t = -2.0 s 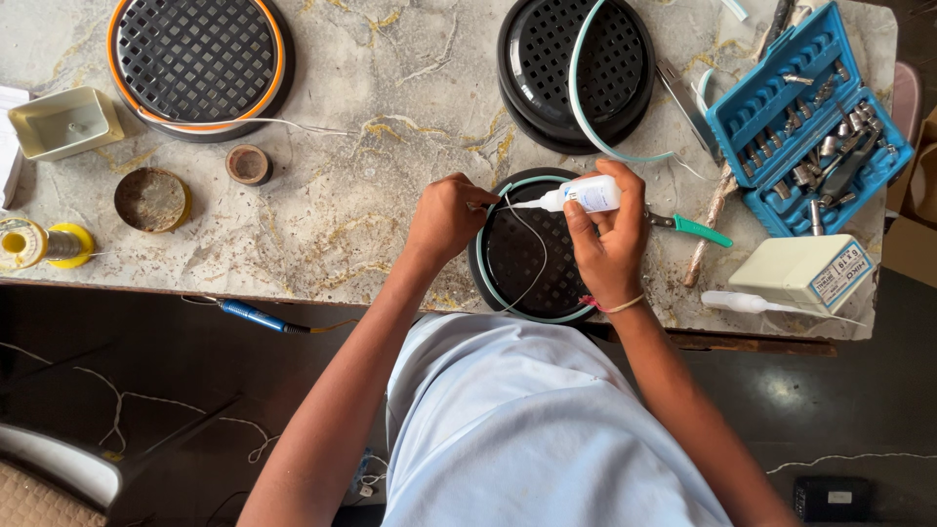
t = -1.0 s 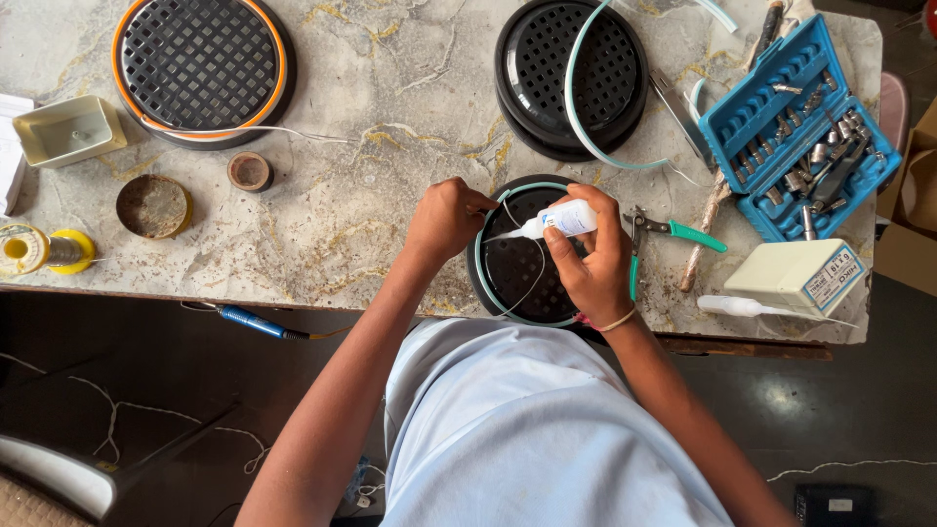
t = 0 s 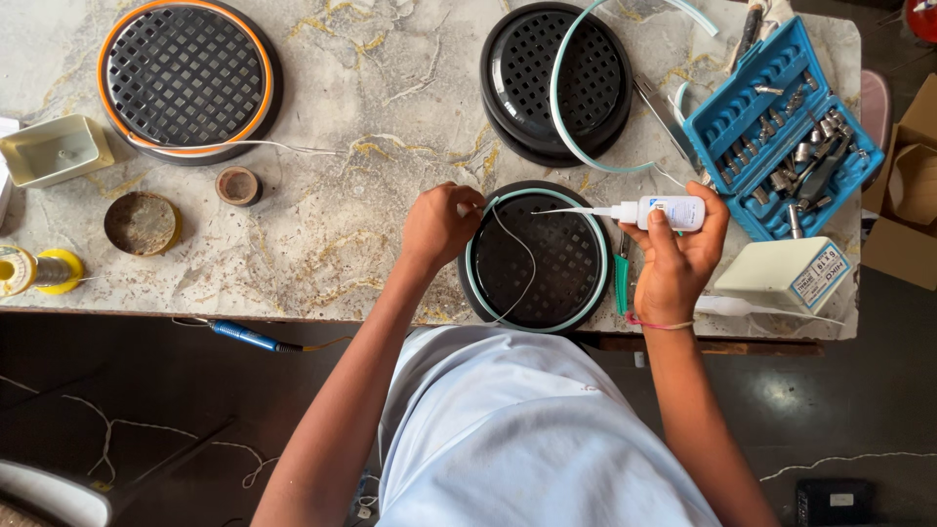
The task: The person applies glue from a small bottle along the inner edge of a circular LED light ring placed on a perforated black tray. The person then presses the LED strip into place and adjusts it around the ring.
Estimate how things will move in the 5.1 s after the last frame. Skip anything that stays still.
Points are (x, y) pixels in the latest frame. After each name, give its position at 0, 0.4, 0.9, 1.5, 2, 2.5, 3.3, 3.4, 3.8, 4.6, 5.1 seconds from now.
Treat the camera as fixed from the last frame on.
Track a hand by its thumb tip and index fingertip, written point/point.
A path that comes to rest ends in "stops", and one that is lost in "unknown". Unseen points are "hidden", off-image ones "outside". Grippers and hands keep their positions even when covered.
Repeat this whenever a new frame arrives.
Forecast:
small white glue bottle: (663, 214) (657, 207) (646, 204) (644, 201) (622, 201) (605, 204) (601, 199) (604, 200) (602, 198) (613, 199) (619, 203)
left hand: (474, 212)/(482, 201) (482, 205)/(493, 199) (484, 192)/(483, 193) stops
right hand: (655, 211)/(688, 185) (648, 206)/(679, 178) (638, 202)/(669, 175) (633, 201)/(664, 172) (613, 201)/(646, 174) (593, 204)/(624, 179) (589, 201)/(620, 174) (590, 203)/(623, 175) (589, 200)/(620, 172) (595, 201)/(631, 176) (603, 203)/(639, 177)

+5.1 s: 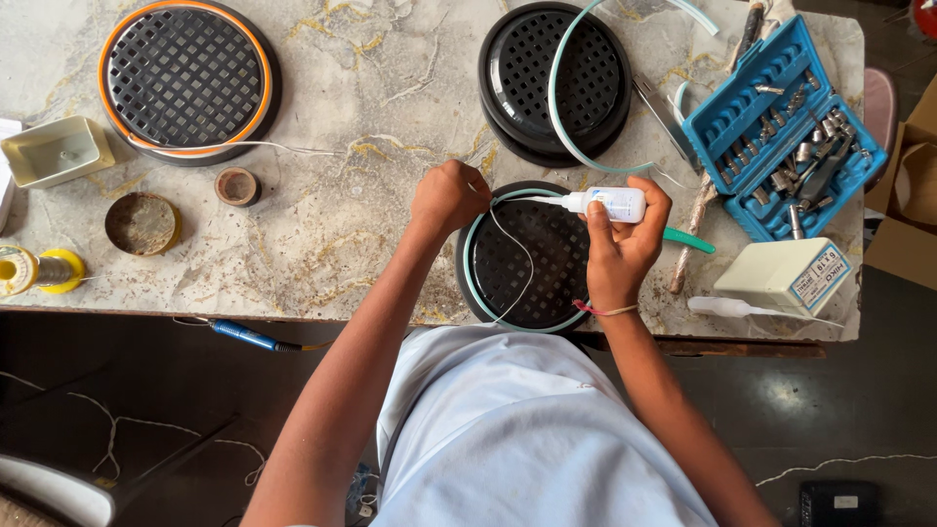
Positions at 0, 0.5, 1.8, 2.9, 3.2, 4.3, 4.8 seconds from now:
small white glue bottle: (611, 205) (605, 198) (598, 201) (638, 209) (667, 232) (612, 150) (604, 133)
left hand: (481, 200)/(484, 193) (478, 199)/(482, 194) (479, 192)/(478, 192) (472, 199)/(479, 192) (466, 223)/(478, 212) (475, 217)/(482, 205) (472, 222)/(490, 202)
right hand: (595, 205)/(631, 179) (590, 199)/(625, 173) (585, 201)/(616, 177) (633, 206)/(661, 188) (673, 227)/(694, 211) (602, 150)/(630, 115) (595, 129)/(619, 95)

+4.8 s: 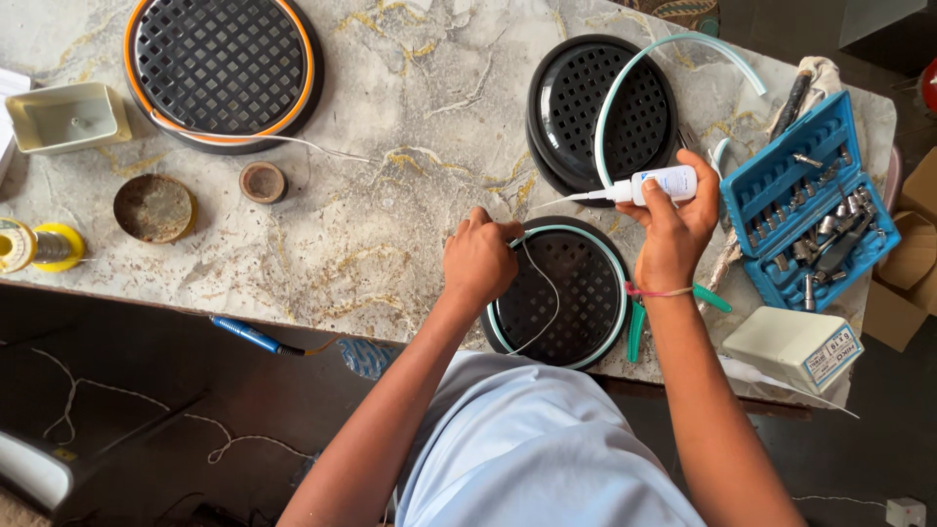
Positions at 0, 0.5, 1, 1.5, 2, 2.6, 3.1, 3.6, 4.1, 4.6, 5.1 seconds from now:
small white glue bottle: (657, 186) (670, 189) (673, 188) (675, 189) (617, 157) (574, 128) (572, 126) (664, 143) (696, 275) (652, 282) (458, 266)
left hand: (500, 249)/(522, 230) (509, 244)/(527, 224) (511, 234)/(524, 228) (508, 231)/(514, 225) (517, 229)/(507, 224) (515, 230)/(507, 223) (516, 231)/(506, 222) (517, 231)/(507, 220) (507, 229)/(508, 215) (489, 249)/(500, 237) (482, 270)/(467, 247)
right hand: (650, 181)/(680, 151) (662, 184)/(694, 154) (667, 184)/(698, 157) (667, 184)/(699, 156) (602, 163)/(620, 121) (562, 134)/(565, 90) (561, 133)/(562, 88) (654, 145)/(672, 105) (718, 275)/(715, 255) (667, 294)/(649, 267) (587, 293)/(591, 285)

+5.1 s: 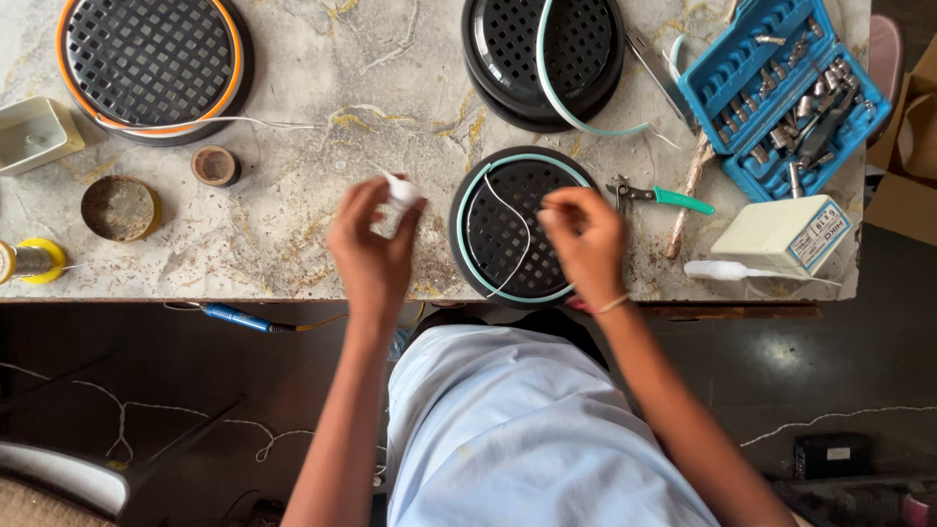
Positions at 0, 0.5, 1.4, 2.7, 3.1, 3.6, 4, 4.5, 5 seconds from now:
small white glue bottle: (398, 199) (351, 190) stops
black perforated tray with light blue LED ring: (527, 225) (527, 225) (541, 229) (545, 224) (550, 222) (553, 225) (557, 228) (579, 222) (568, 202)
left hand: (425, 201)/(406, 181) (374, 190)/(348, 168) (480, 183)/(463, 176) (504, 167)/(520, 169) (511, 174)/(530, 165) (522, 173)/(528, 171) (508, 187)/(532, 197) (454, 173)/(449, 178) (470, 243)/(473, 243)
right hand: (544, 212)/(546, 202) (530, 267)/(529, 265) (572, 252)/(560, 243) (576, 173)/(573, 161) (553, 177)/(562, 176) (570, 194)/(577, 155) (601, 131)/(581, 139) (631, 135)/(619, 130) (630, 124)/(624, 123)

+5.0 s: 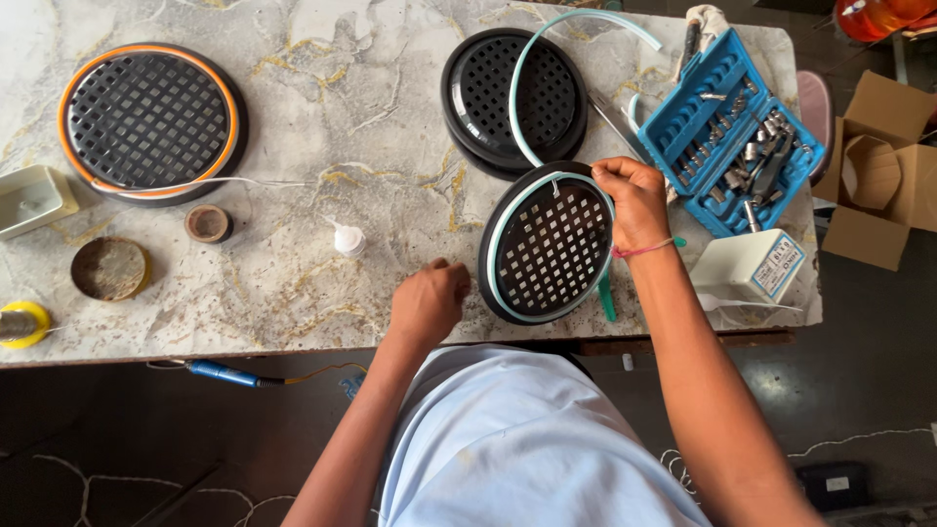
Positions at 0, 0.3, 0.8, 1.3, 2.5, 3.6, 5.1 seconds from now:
black perforated tray with light blue LED ring: (548, 243) (546, 233) (516, 233) (492, 256) (368, 100) stops
plain black perforated tray: (514, 100) (514, 100) (514, 100) (514, 100) (514, 100) (518, 107) (511, 268)
light blue LED strip: (518, 69) (518, 69) (518, 69) (518, 69) (518, 69) (518, 69) (509, 251)
left hand: (460, 287)/(462, 287) (479, 297)/(485, 293) (438, 269)/(449, 264) (439, 263)/(445, 267) (408, 279)/(423, 287) (463, 123)/(452, 118) (493, 284)/(484, 276)
right hand: (597, 171)/(591, 170) (596, 164)/(590, 163) (564, 161)/(561, 162) (565, 222)/(560, 218) (437, 102)/(427, 99) (571, 133)/(587, 123) (499, 340)/(505, 320)

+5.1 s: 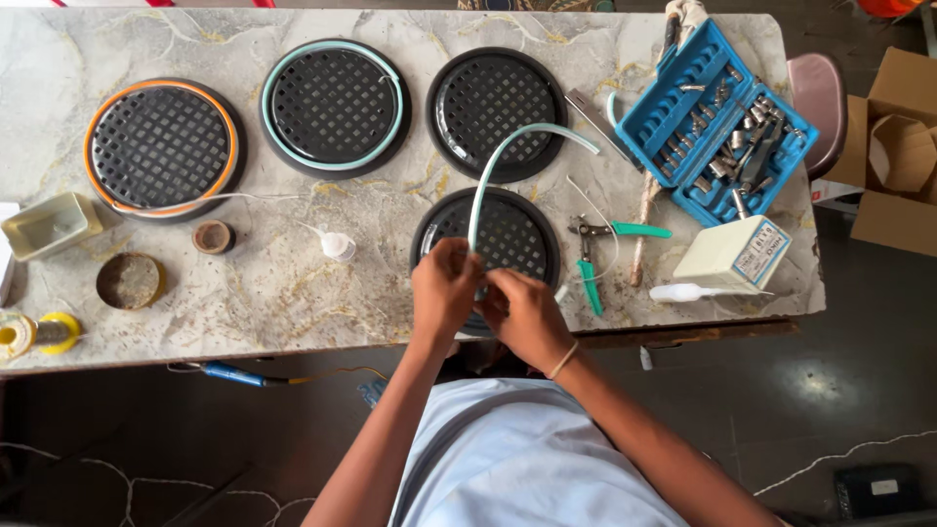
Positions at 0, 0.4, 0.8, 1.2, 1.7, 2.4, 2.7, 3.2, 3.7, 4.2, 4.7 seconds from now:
light blue LED strip: (476, 212) (476, 190) (475, 195) (474, 188) (470, 201) (490, 185) (492, 185) (476, 151) (474, 163) (466, 169) (453, 172)
left hand: (472, 253)/(466, 246) (458, 244)/(456, 232) (458, 240)/(459, 231) (454, 245)/(458, 230) (447, 248)/(460, 226) (452, 224)/(468, 222) (451, 222)/(466, 220) (449, 217)/(459, 205) (464, 219)/(454, 191) (454, 215)/(449, 206) (443, 209)/(437, 199)
right hand: (479, 304)/(483, 284) (533, 258)/(535, 245) (553, 209)/(570, 168) (520, 193)/(525, 142) (533, 197)/(535, 171) (570, 175)/(571, 154) (661, 144)/(627, 135) (557, 207)/(567, 156) (557, 222)/(561, 185) (551, 234)/(556, 194) (560, 223)/(563, 197)

